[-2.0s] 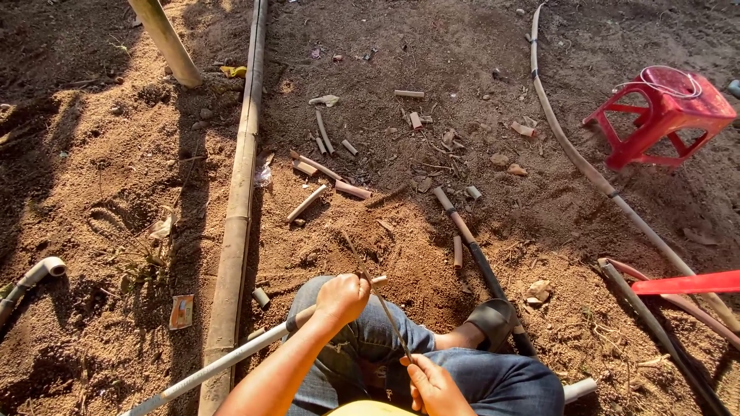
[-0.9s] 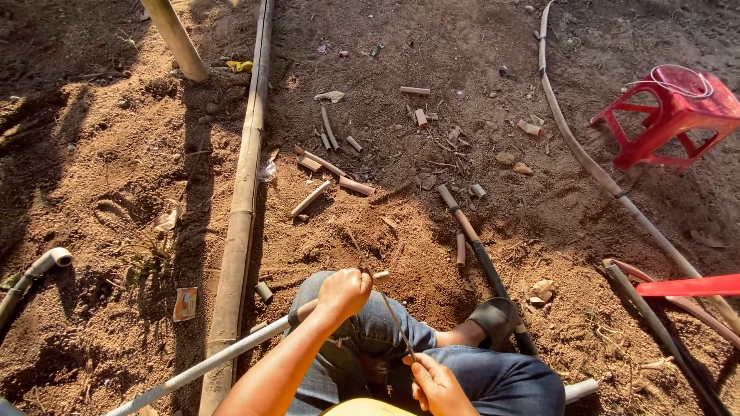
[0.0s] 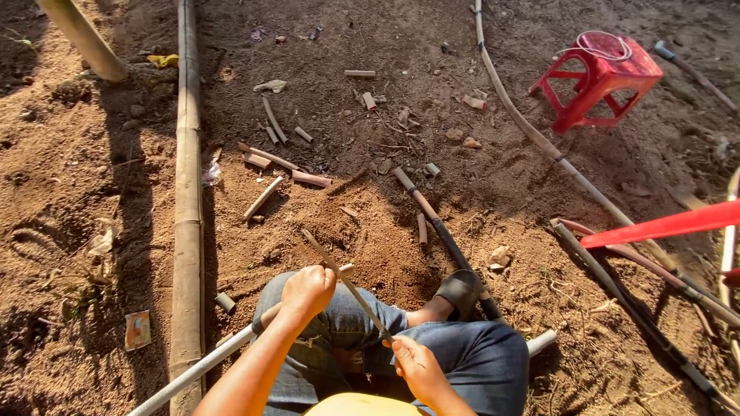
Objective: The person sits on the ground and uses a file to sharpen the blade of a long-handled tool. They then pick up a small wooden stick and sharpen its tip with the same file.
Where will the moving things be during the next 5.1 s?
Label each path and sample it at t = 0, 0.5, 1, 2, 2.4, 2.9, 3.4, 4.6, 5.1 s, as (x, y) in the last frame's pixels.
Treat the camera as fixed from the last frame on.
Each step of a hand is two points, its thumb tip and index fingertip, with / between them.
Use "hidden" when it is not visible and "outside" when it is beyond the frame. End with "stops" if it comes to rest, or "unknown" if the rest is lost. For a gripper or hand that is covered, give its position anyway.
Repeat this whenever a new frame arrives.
long grey pipe with tan tip: (235, 342) (246, 333) (248, 332) (242, 337) (236, 340) (233, 340) (242, 337) (250, 331) (245, 332)
right hand: (395, 342)/(383, 347) (389, 345)/(381, 345) (394, 353)/(385, 357) (394, 351)/(381, 359) (384, 337)/(371, 346) (382, 333)/(368, 343) (390, 345)/(375, 353) stops

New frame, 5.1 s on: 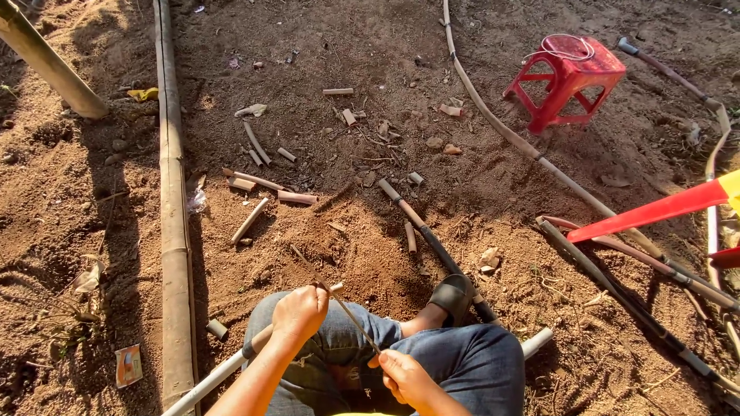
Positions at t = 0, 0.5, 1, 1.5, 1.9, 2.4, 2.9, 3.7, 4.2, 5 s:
thin metal file blade: (343, 306) (342, 307) (344, 308) (346, 307) (344, 307) (339, 301) (340, 303) (345, 309) (343, 310) (355, 325)
left hand: (320, 287)/(313, 308) (322, 287)/(314, 307) (321, 286)/(314, 305) (321, 285)/(315, 304) (317, 285)/(312, 305) (317, 284)/(310, 305) (319, 286)/(312, 306) (320, 288)/(314, 304) (315, 286)/(311, 298) (311, 285)/(319, 287)

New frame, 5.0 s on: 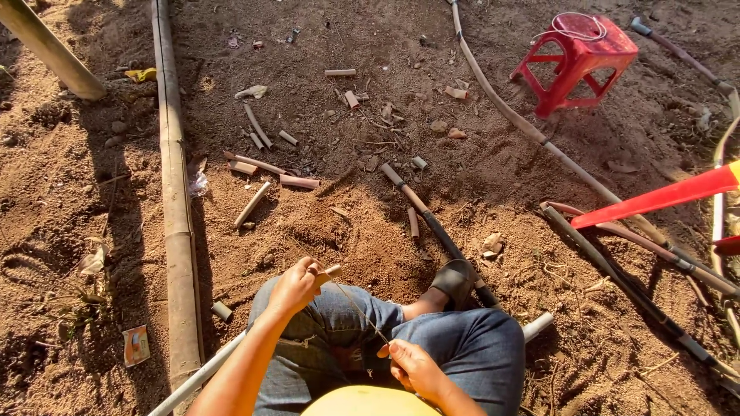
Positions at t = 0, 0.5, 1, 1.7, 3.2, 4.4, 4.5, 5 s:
long grey pipe with tan tip: (236, 344) (237, 342) (238, 333) (245, 326) (245, 327) (251, 324) stops
thin metal file blade: (357, 307) (341, 297) (367, 306) (370, 303) (372, 309) (377, 315) stops
left hand: (313, 268)/(321, 270) (321, 267)/(312, 297) (328, 254)/(322, 282) stops
right hand: (393, 345)/(380, 357) (389, 348)/(379, 358) (397, 346)/(384, 359) (398, 331)/(383, 344) stops

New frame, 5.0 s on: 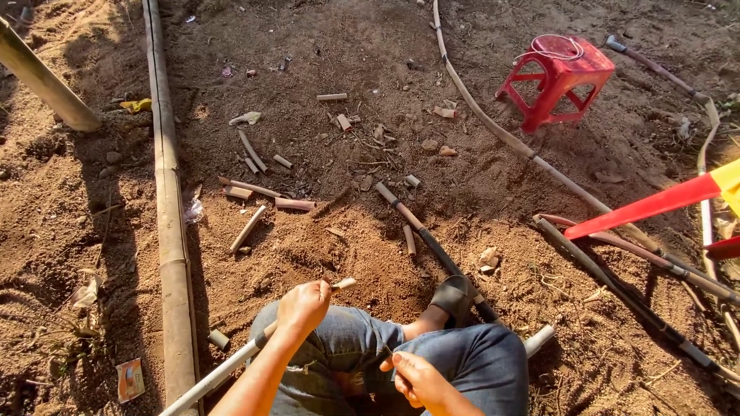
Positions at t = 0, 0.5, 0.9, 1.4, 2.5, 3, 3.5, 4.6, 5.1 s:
long grey pipe with tan tip: (249, 349) (252, 349) (250, 353) (243, 353) (256, 346) (257, 343) (320, 287) (246, 355) (240, 360)
thin metal file blade: (377, 335) (382, 340) (378, 346) (378, 336) (374, 324) (376, 336) (369, 343) (388, 357) (383, 349)
right hand: (397, 352)/(383, 368) (400, 360)/(386, 375) (399, 364)/(385, 381) (400, 354)/(384, 371) (387, 338)/(375, 355) (391, 350)/(377, 366) (384, 358)/(375, 373) (406, 375)/(395, 394) (405, 365)/(392, 385)

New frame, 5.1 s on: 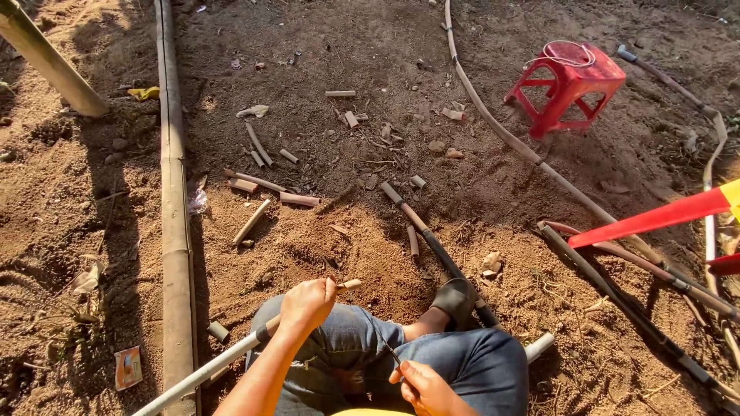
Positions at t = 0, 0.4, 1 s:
long grey pipe with tan tip: (245, 344) (231, 351) (249, 339)
right hand: (406, 359)/(392, 377) (392, 343)/(378, 363) (394, 347)/(381, 366)

